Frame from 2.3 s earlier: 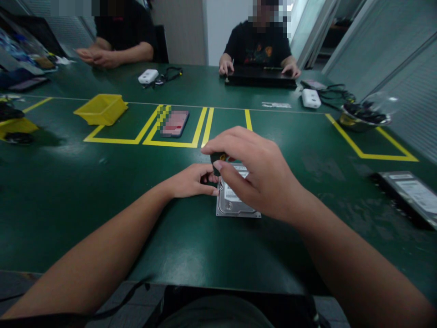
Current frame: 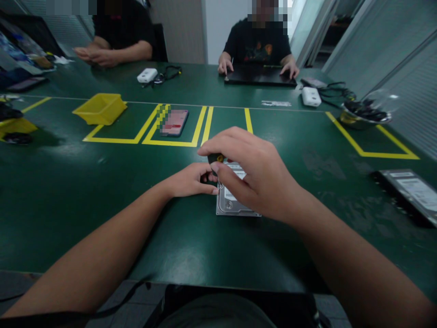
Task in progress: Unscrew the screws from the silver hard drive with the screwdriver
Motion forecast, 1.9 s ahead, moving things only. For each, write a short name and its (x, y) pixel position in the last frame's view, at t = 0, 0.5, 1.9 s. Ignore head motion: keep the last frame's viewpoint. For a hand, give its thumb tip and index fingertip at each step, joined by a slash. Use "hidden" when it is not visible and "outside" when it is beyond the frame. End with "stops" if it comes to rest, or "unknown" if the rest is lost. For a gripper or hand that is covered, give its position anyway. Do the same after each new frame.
left hand: (222, 189)/(225, 176) (222, 186)/(219, 180) (222, 185)/(216, 182)

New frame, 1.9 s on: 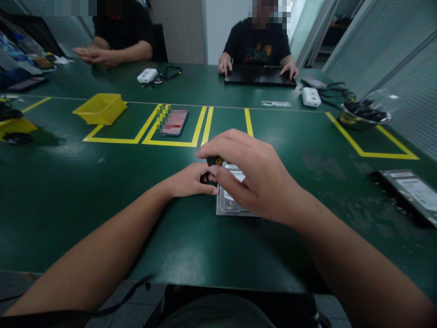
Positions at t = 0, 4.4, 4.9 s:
right hand: (221, 171)/(198, 159) (211, 167)/(200, 155) (215, 167)/(202, 156)

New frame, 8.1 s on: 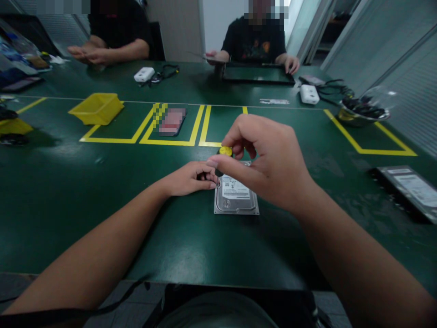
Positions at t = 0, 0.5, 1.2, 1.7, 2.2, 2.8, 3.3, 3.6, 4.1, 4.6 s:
right hand: (209, 159)/(228, 154) (213, 155)/(211, 154) (214, 162)/(208, 153) (218, 159)/(206, 141) (225, 158)/(210, 150) (213, 167)/(215, 152) (219, 166)/(198, 154) (217, 165)/(205, 154) (207, 168)/(220, 159) (206, 170)/(209, 160)

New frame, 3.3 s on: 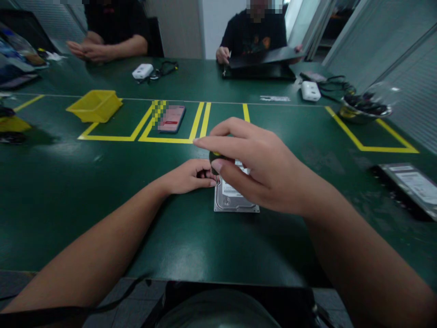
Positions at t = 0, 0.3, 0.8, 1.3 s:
right hand: (219, 162)/(197, 150) (217, 161)/(205, 150) (207, 164)/(220, 155) (206, 166)/(208, 156)

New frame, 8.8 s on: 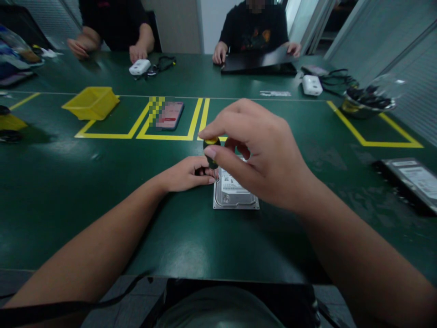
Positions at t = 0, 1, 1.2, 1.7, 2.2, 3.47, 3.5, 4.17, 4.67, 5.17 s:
black and yellow screwdriver: (212, 158) (218, 153) (218, 154) (218, 155) (218, 157) (257, 129) (256, 130) (286, 159) (294, 169) (286, 177)
right hand: (211, 149)/(203, 141) (232, 138)/(209, 133) (238, 137)/(211, 139) (226, 142)/(209, 136) (216, 147)/(216, 140) (255, 113)/(246, 96) (254, 115)/(245, 97) (286, 173)/(283, 172) (294, 173)/(300, 179) (283, 183)/(286, 182)

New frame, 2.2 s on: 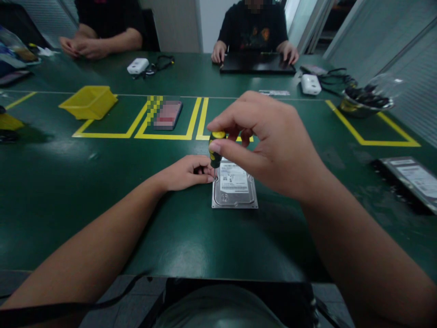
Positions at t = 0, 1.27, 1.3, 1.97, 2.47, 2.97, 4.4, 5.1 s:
black and yellow screwdriver: (216, 155) (255, 127) (254, 128) (284, 157) (292, 167) (285, 176) (279, 171) (281, 164)
left hand: (215, 180)/(213, 178) (214, 181)/(215, 176) (214, 181)/(215, 176) (214, 181)/(214, 176) (215, 182)/(216, 177) (214, 184)/(215, 176) (207, 175)/(210, 174) (207, 172)/(210, 169)
right hand: (214, 145)/(214, 138) (253, 111)/(244, 94) (251, 112)/(243, 94) (283, 170)/(281, 169) (292, 171)/(299, 177) (281, 182)/(284, 181) (278, 179)/(279, 174) (271, 181)/(273, 172)

